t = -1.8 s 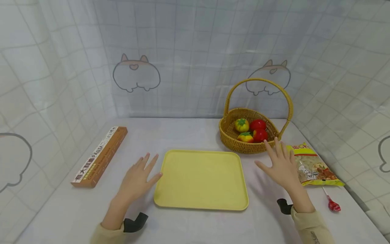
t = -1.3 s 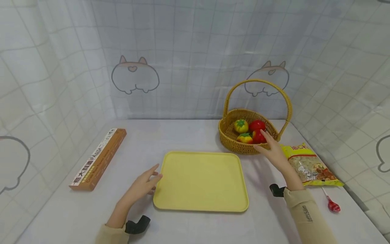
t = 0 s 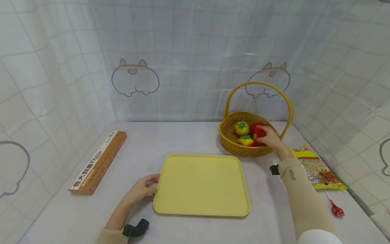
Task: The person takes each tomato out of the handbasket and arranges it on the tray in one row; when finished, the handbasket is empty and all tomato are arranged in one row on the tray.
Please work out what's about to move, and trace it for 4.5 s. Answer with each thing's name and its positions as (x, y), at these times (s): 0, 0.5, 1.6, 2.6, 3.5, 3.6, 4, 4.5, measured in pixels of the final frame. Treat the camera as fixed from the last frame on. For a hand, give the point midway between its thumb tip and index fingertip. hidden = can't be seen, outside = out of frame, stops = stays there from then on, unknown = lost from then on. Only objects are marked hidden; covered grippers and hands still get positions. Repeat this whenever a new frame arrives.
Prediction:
yellow-red tomato: (259, 140) (259, 139) (257, 129) (224, 135) (187, 151) (183, 153) (178, 158) (177, 160)
right hand: (253, 133) (251, 138) (251, 128) (220, 134) (181, 151) (178, 153) (171, 158) (170, 161)

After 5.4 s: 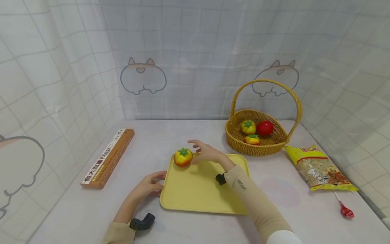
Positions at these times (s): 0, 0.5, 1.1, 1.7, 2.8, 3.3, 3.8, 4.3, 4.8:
yellow-red tomato: (252, 140) (252, 140) (252, 140) (252, 140) (252, 140) (252, 141) (249, 139) (247, 130) (228, 135)
right hand: (184, 152) (195, 148) (210, 140) (229, 131) (245, 132) (245, 136) (244, 135) (240, 127) (218, 132)

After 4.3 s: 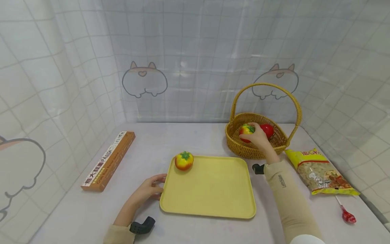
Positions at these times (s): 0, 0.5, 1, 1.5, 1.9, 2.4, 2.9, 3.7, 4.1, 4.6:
yellow-red tomato: (247, 133) (228, 138) (212, 150) (203, 161) stops
right hand: (240, 130) (218, 134) (204, 149) (194, 161) (193, 161) (194, 157) (214, 139) (241, 120) (245, 120) (244, 120)

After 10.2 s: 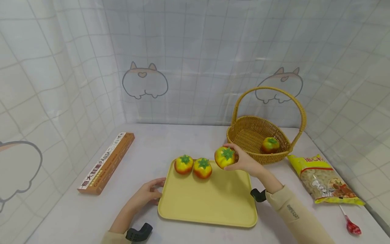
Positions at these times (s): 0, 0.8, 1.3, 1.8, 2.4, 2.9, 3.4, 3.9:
yellow-red tomato: (225, 157) (221, 168) stops
right hand: (219, 157) (214, 168) (219, 161) (234, 145) (252, 133) (260, 132) (263, 135) (261, 141)

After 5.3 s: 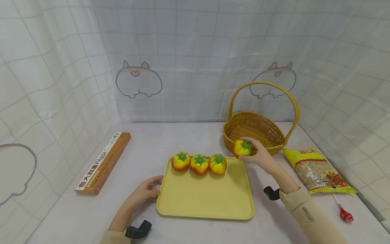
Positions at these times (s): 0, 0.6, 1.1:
yellow-red tomato: (243, 149) (238, 163) (237, 164)
right hand: (235, 149) (230, 161) (229, 162)

